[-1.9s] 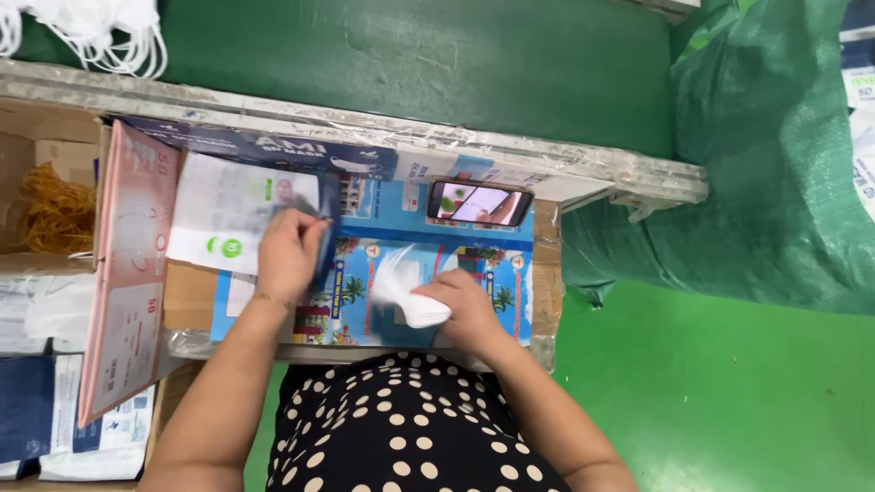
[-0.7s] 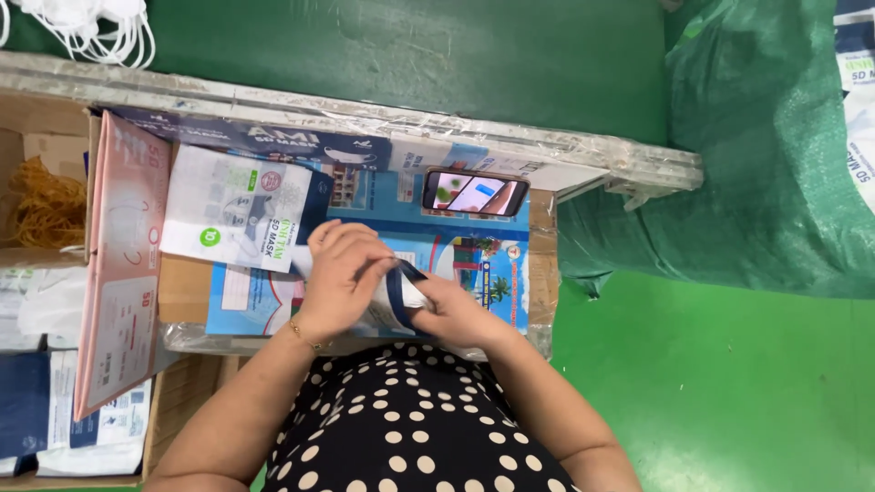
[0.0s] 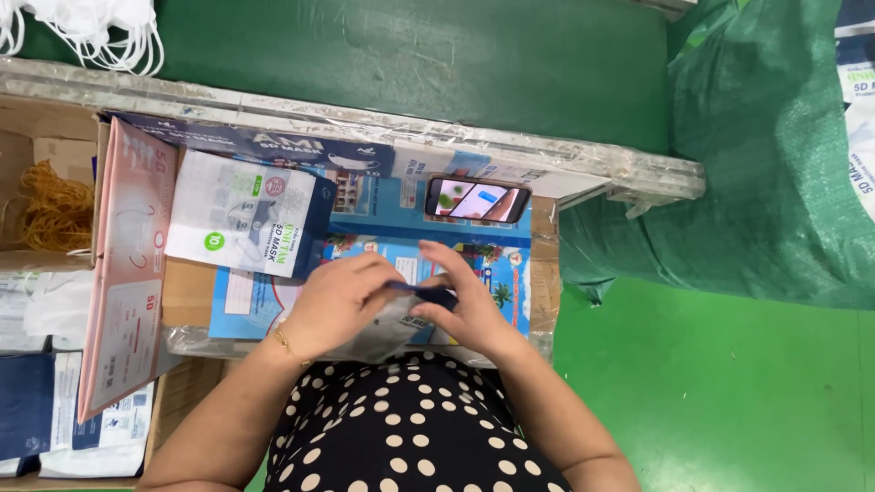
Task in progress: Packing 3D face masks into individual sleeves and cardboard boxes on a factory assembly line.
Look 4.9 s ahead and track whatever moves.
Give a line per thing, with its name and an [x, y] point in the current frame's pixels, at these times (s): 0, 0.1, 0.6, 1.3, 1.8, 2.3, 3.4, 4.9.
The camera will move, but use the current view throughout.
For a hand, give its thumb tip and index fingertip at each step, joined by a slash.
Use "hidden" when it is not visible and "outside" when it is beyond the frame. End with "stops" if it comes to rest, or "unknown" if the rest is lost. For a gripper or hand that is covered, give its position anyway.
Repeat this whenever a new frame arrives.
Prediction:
stack of white face masks: [96, 19] [96, 19] [96, 19] outside [286, 13] [413, 274] [422, 274] [432, 246]
white and navy mask pouch: [250, 215] [250, 215] [250, 215] [250, 215] [250, 215] [250, 215] [250, 215] [349, 250]
left hand: [394, 293]/[396, 283] [403, 303]/[400, 291] [396, 290]/[394, 283] [210, 36]/outside [267, 56]/[264, 12] [360, 290]/[355, 209] [389, 282]/[403, 245] [372, 267]/[362, 271]
right hand: [416, 309]/[422, 258] [418, 299]/[411, 287] [435, 303]/[446, 299] [427, 281]/[427, 271] [424, 276]/[427, 258] [416, 293]/[413, 263] [407, 298]/[406, 273] [420, 249]/[427, 233]

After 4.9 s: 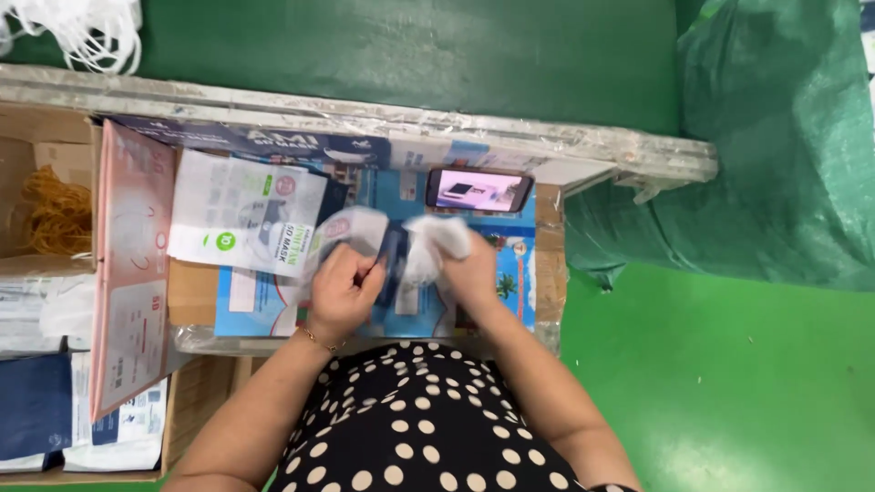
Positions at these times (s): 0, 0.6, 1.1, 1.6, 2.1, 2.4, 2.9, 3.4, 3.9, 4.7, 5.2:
stack of white face masks: [437, 243] [390, 283] [398, 281] [433, 261] hidden hidden hidden hidden hidden hidden hidden
white and navy mask pouch: [355, 249] [371, 228] [370, 233] [372, 252] [393, 292] [384, 281] [393, 307] [508, 196] hidden hidden hidden
stack of white face masks: [75, 16] [75, 16] [75, 16] [75, 16] [75, 16] [75, 16] [75, 16] [75, 16] outside [416, 261] [488, 329]
left hand: [380, 265]/[371, 270] [397, 280]/[385, 266] [401, 269]/[389, 263] [409, 275]/[403, 273] [403, 266]/[402, 262] [380, 251]/[371, 251] [395, 287]/[398, 279] [348, 202]/[336, 172] [246, 6]/outside [407, 287]/[427, 228] [330, 249]/[327, 222]
right hand: [428, 246]/[436, 230] [395, 291]/[405, 274] [406, 286]/[426, 262] [420, 284]/[416, 275] [423, 307]/[424, 299] [415, 300]/[413, 291] [414, 298]/[412, 275] [568, 226]/[560, 252] [481, 251]/[473, 242] [410, 291]/[422, 248] [485, 298]/[473, 285]

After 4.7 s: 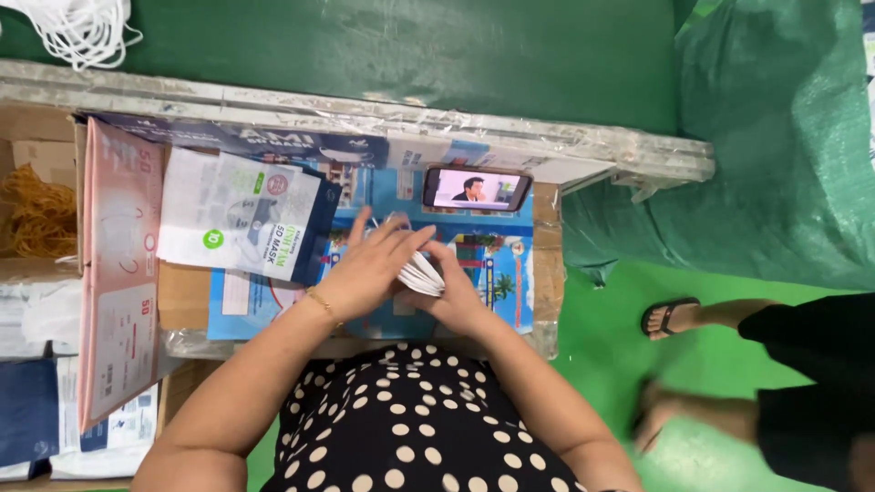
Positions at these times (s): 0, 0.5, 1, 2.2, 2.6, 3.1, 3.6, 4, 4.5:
stack of white face masks: [417, 271] [494, 341] [377, 335] hidden hidden hidden hidden hidden hidden
white and navy mask pouch: [250, 216] [237, 211] [231, 207] [368, 289] [373, 315] [667, 127] hidden hidden hidden
stack of white face masks: [79, 16] [79, 16] [79, 16] [79, 16] [79, 16] [79, 16] outside [387, 170] [421, 259]
left hand: [403, 287]/[424, 227] [323, 247]/[319, 219] [327, 221]/[314, 226] [370, 230]/[360, 229] [389, 274]/[386, 265] [295, 160]/[278, 130] [143, 7]/outside [359, 195]/[373, 176] [399, 289]/[416, 218]
right hand: [406, 291]/[418, 246] [484, 299]/[471, 285] [410, 318]/[403, 298] [396, 297]/[400, 259] [407, 282]/[408, 253] [687, 200]/[675, 176] [447, 261]/[447, 254] [466, 231]/[457, 194] [403, 282]/[426, 223]

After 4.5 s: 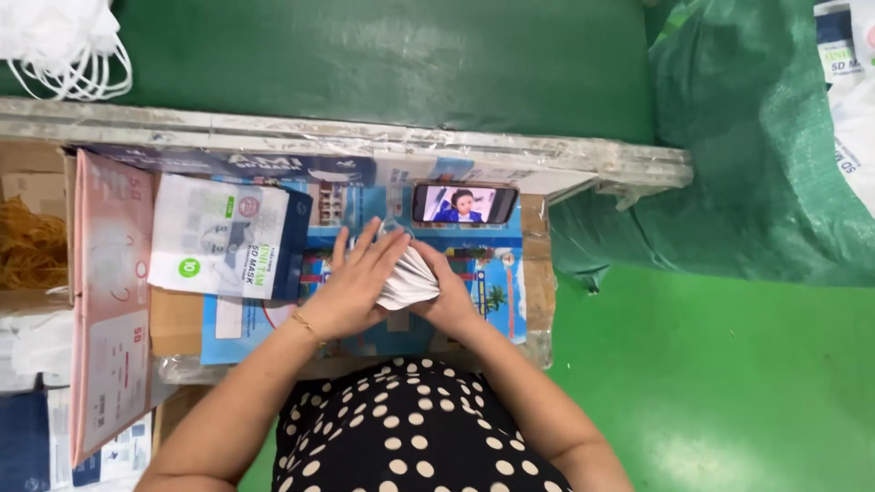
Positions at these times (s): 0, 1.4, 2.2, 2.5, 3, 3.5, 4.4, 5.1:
white and navy mask pouch: [228, 238] [338, 235] [376, 297] [391, 309] [406, 328] [547, 174] hidden hidden
stack of white face masks: [57, 34] [57, 34] [57, 34] [57, 34] [57, 34] [57, 34] outside [406, 269]
left hand: [394, 307]/[406, 237] [384, 286]/[366, 278] [380, 283]/[380, 281] [381, 297]/[380, 284] [396, 314]/[394, 303] [332, 263]/[322, 232] [92, 25]/[88, 19] [369, 305]/[346, 226]
right hand: [398, 300]/[418, 241] [400, 278]/[407, 262] [402, 322]/[400, 303] [417, 304]/[412, 293] [410, 307]/[410, 297] [588, 225]/[581, 234] [438, 274]/[439, 266] [423, 291]/[426, 261]

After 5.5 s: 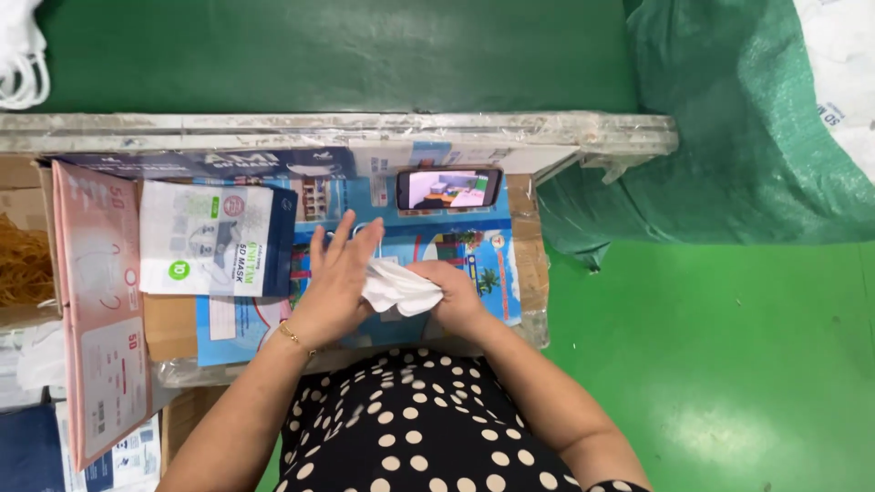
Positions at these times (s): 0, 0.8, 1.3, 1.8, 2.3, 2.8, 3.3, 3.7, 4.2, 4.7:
stack of white face masks: [399, 287] [406, 297] [433, 267] [393, 287] [308, 321] [362, 302] [413, 307] [412, 318] hidden hidden
white and navy mask pouch: [217, 239] [217, 239] [217, 237] [211, 242] [268, 262] [305, 284] [367, 312] [358, 305] [375, 333] [348, 324]
left hand: [382, 299]/[380, 228] [400, 312]/[415, 268] [289, 263]/[287, 243] [292, 247]/[281, 247] [320, 313]/[303, 299] [335, 293]/[307, 250] [365, 275]/[361, 272] [389, 293]/[389, 285] [379, 314]/[373, 300] [343, 298]/[341, 284]
right hand: [408, 296]/[405, 271] [408, 308]/[397, 295] [430, 289]/[421, 261] [414, 308]/[398, 290] [334, 315]/[344, 298] [373, 315]/[361, 291] [407, 333]/[391, 308] [409, 329]/[392, 296] [395, 352]/[395, 346] [380, 358]/[365, 340]

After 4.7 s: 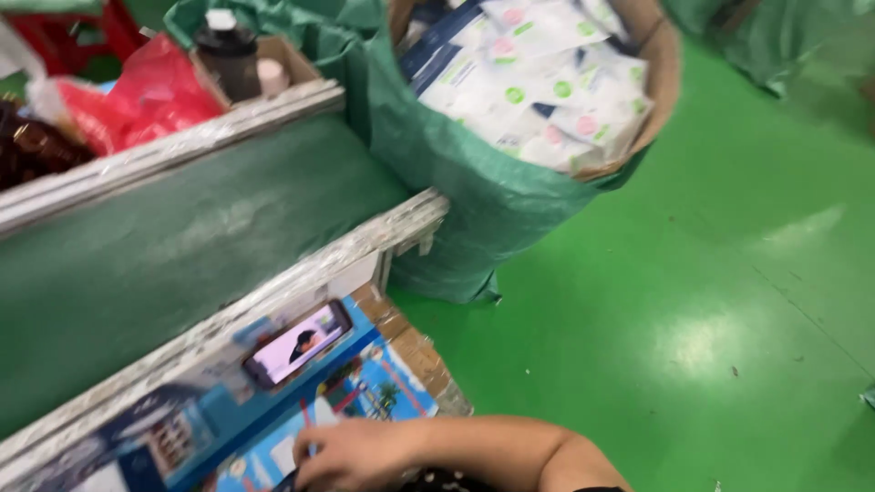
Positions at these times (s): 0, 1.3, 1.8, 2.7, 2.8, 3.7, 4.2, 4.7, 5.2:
white and navy mask pouch: [287, 482] [393, 140] hidden hidden hidden hidden hidden hidden hidden
stack of white face masks: outside outside outside [247, 412] [270, 422] [332, 403] [274, 408] outside [277, 396]
white and navy mask pouch: outside outside outside outside outside outside outside outside [195, 448]
left hand: [285, 454]/[274, 443] [231, 445]/[214, 422] [46, 335]/outside [280, 445]/[221, 403] [298, 455]/[265, 395] [197, 454]/[173, 440] [188, 456]/[169, 447] [179, 443]/[170, 455] [286, 433]/[274, 439]
right hand: outside/[303, 490] [437, 186]/[443, 172] [340, 413]/[335, 401] [324, 418]/[295, 382] [312, 432]/[293, 387] [344, 418]/[329, 415] [352, 406]/[307, 400] [327, 478]/[309, 460] [292, 407]/[295, 391]

